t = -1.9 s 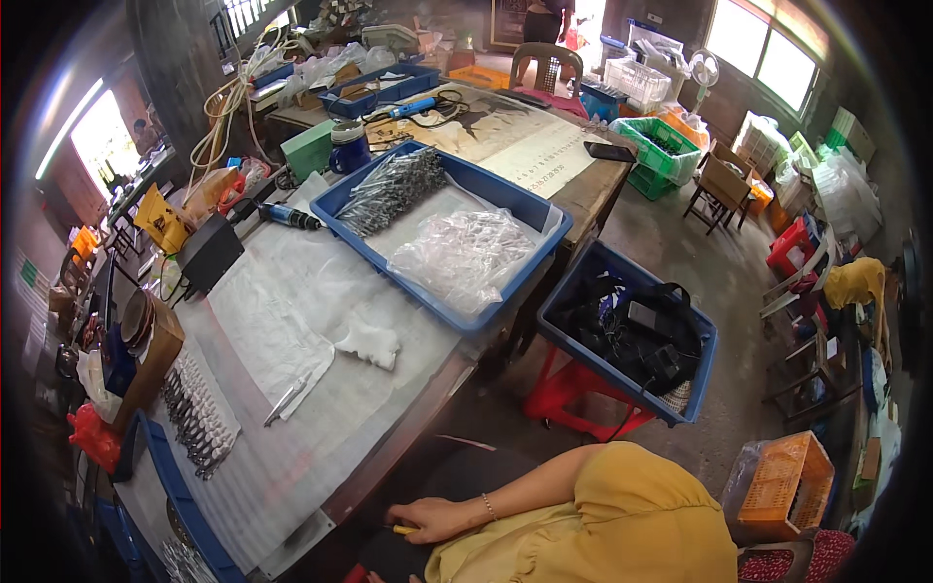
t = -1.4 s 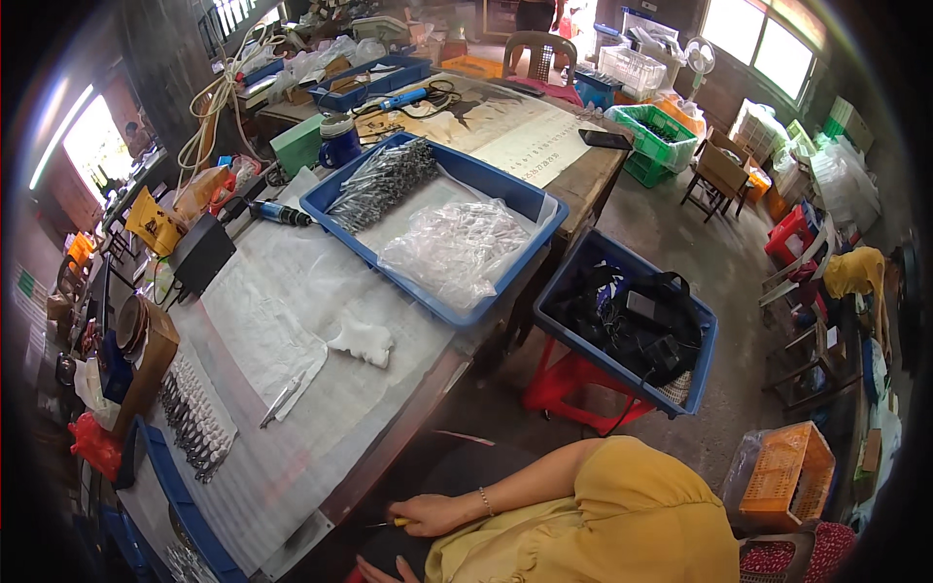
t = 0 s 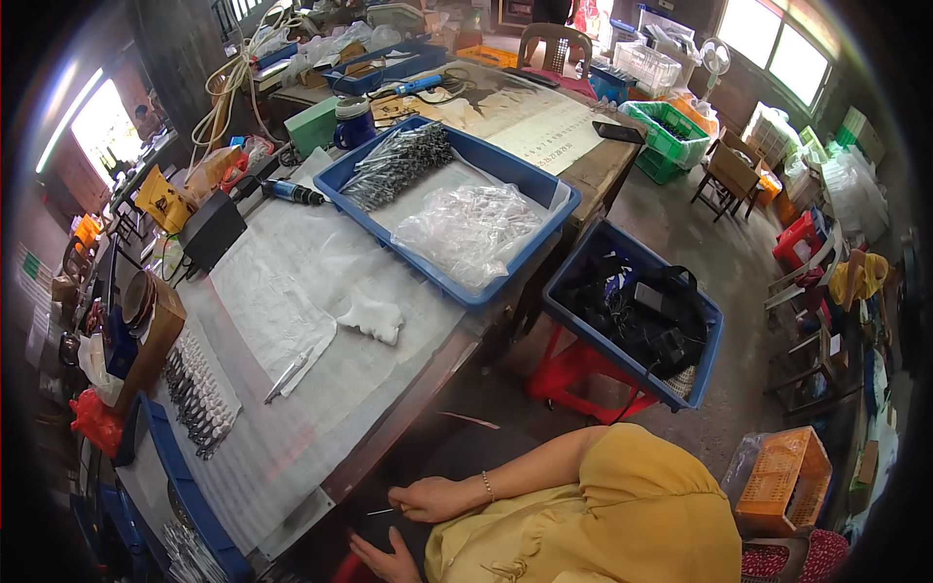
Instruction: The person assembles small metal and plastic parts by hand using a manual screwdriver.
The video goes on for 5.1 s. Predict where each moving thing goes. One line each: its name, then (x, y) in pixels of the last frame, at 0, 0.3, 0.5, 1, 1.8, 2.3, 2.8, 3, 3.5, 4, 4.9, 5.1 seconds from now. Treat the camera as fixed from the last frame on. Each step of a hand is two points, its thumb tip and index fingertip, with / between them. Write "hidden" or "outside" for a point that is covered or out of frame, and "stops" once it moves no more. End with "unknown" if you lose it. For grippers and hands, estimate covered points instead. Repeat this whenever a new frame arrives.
left hand: (393, 527)/(351, 531) (394, 526)/(351, 530) (394, 526)/(353, 531) (392, 526)/(352, 531) (386, 528)/(352, 529) (369, 541)/(355, 535) (374, 543)/(367, 535) (376, 543)/(369, 535) (377, 544)/(372, 531) (383, 546)/(373, 530) (384, 544)/(373, 529) (380, 551)/(373, 532)

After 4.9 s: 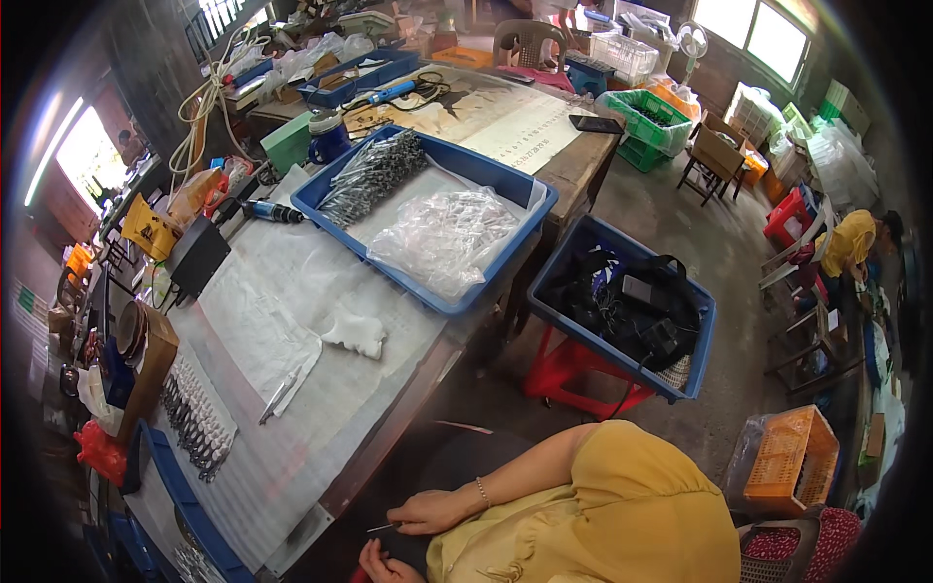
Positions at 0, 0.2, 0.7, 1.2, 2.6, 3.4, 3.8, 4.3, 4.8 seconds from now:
yellow-handled screwdriver: (394, 525) (393, 523) (397, 545) (386, 505) (362, 519) (364, 526) (367, 529) (394, 551) (390, 549)
left hand: (387, 554)/(376, 540) (385, 560)/(376, 543) (366, 556)/(352, 549) (334, 571)/(326, 555) (368, 545)/(358, 542) (349, 541)/(336, 534) (379, 554)/(354, 552) (411, 562)/(374, 559) (392, 570)/(372, 564)
right hand: (402, 532)/(403, 524) (401, 531)/(401, 524) (404, 556)/(400, 549) (383, 521)/(371, 510) (364, 532)/(370, 528) (374, 538)/(375, 529) (377, 540)/(378, 531) (401, 561)/(399, 552) (399, 562)/(399, 554)

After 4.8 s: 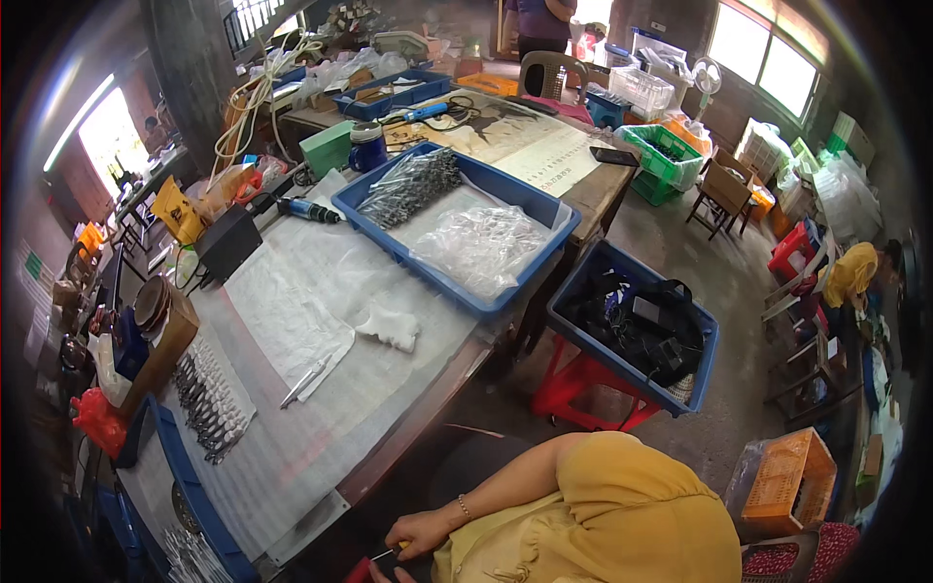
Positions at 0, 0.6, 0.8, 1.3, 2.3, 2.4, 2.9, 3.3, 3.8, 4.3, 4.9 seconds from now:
yellow-handled screwdriver: (397, 548) (393, 540) (397, 544) (404, 548) (415, 542) (412, 542) (413, 543) (416, 544) (394, 546) (410, 550) (436, 501)
metal drawing compass with white plastic head: hidden hidden hidden hidden hidden hidden hidden (193, 386) (252, 461) (366, 553) (401, 550)
left hand: (399, 568)/(379, 561) (372, 556)/(359, 543) (375, 556)/(362, 543) (317, 561)/(300, 542) (198, 392)/(198, 384) (198, 393)/(198, 385) (183, 384)/(183, 372) (191, 398)/(189, 386) (197, 435)/(193, 421) (364, 560)/(355, 542) (411, 558)/(395, 550)
right hand: (404, 561)/(404, 554) (395, 553)/(399, 548) (396, 557)/(402, 552) (412, 555)/(412, 549) (410, 555)/(415, 554) (407, 555)/(414, 554) (411, 556)/(414, 556) (412, 556)/(419, 556) (395, 554)/(396, 551) (418, 560)/(416, 554) (429, 520)/(432, 517)

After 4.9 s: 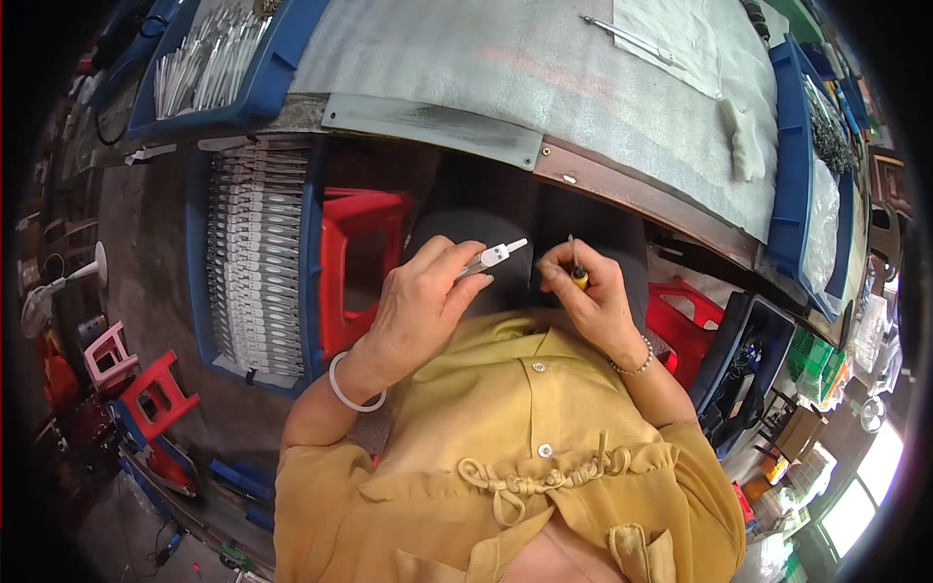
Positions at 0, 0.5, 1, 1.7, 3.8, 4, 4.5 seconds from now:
yellow-handled screwdriver: (577, 271) (558, 231) (524, 250) (554, 282) (541, 263) (531, 265) (526, 254)
metal drawing compass with white plastic head: (484, 261) (492, 284) (419, 239) (481, 245) stops
left hand: (479, 280)/(477, 252) (501, 295)/(498, 302) (429, 247)/(447, 257) (489, 250)/(502, 266) (495, 253)/(494, 261) (494, 250)/(495, 260) (490, 250)/(483, 254)
right hand: (546, 274)/(548, 273) (530, 238)/(518, 242) (501, 247)/(494, 230) (560, 305)/(554, 272) (557, 265)/(542, 253) (544, 284)/(538, 261) (535, 262)/(531, 244)

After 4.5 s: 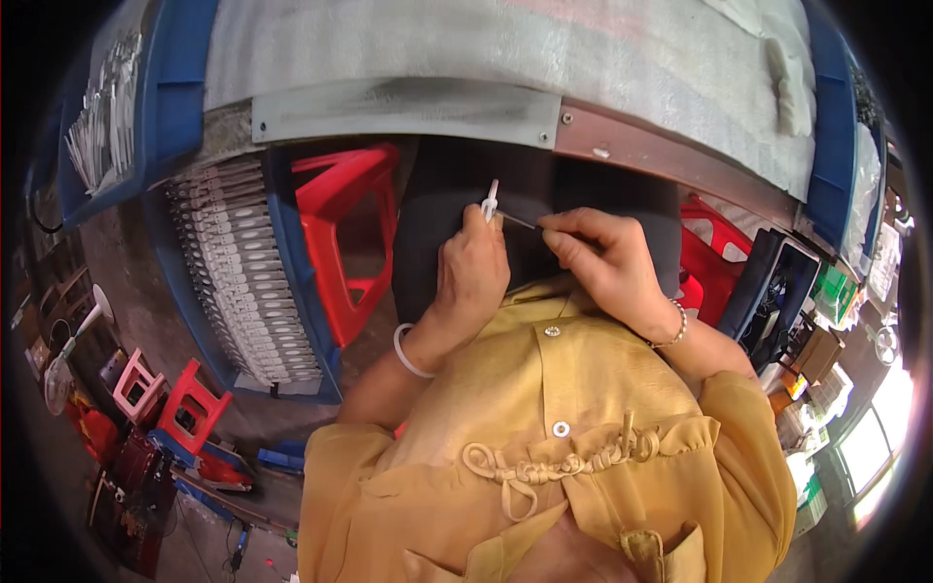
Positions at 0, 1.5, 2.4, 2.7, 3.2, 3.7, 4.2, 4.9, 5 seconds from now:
yellow-handled screwdriver: (539, 229) (541, 231) (519, 218) (536, 220) (532, 229) (536, 232) (516, 219) (538, 229) (537, 228)
left hand: (495, 221)/(488, 225) (496, 223)/(498, 242) (495, 218)/(489, 222) (494, 219)/(485, 220) (493, 217)/(496, 233) (497, 222)/(490, 226) (499, 220)/(488, 219) (490, 216)/(495, 234) (492, 216)/(495, 235)
right hand: (551, 239)/(543, 214) (566, 260)/(553, 231) (551, 250)/(525, 213) (539, 227)/(528, 214) (570, 271)/(545, 233) (552, 247)/(539, 219) (559, 257)/(526, 217) (575, 269)/(553, 235) (575, 270)/(555, 232)

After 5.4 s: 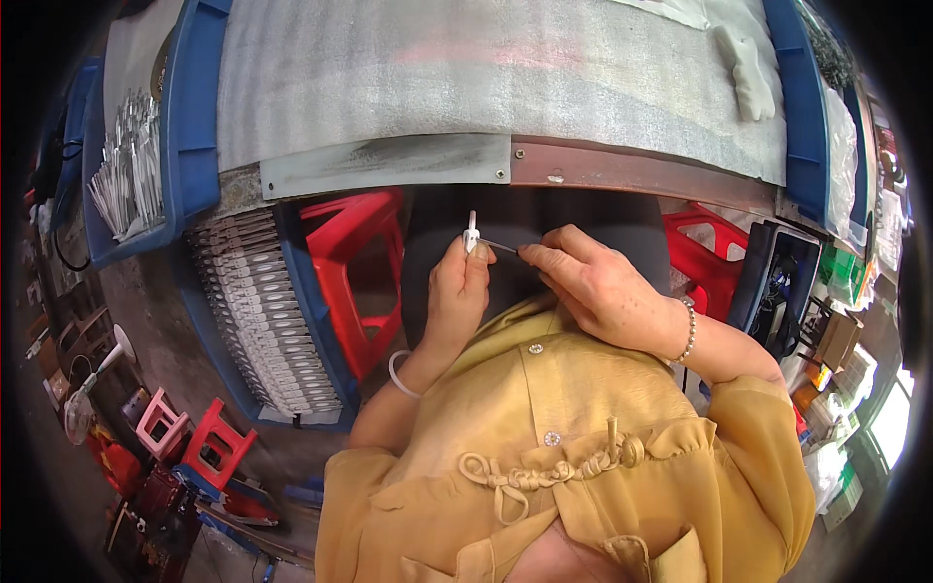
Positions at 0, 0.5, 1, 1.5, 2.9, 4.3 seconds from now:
yellow-handled screwdriver: (520, 252) (526, 255) (526, 246) (501, 240) (546, 240) (546, 240)
metal drawing compass with white plastic head: (471, 243) (475, 245) (478, 244) (471, 242) (483, 260) (478, 284)
left hand: (482, 248)/(489, 262) (482, 252)/(487, 261) (484, 251)/(480, 252) (484, 246)/(474, 250) (478, 270)/(479, 258) (473, 285)/(476, 272)
right hand: (556, 282)/(529, 254) (547, 270)/(530, 243) (531, 248)/(525, 241) (520, 259)/(510, 241) (475, 306)/(496, 322) (470, 319)/(488, 332)

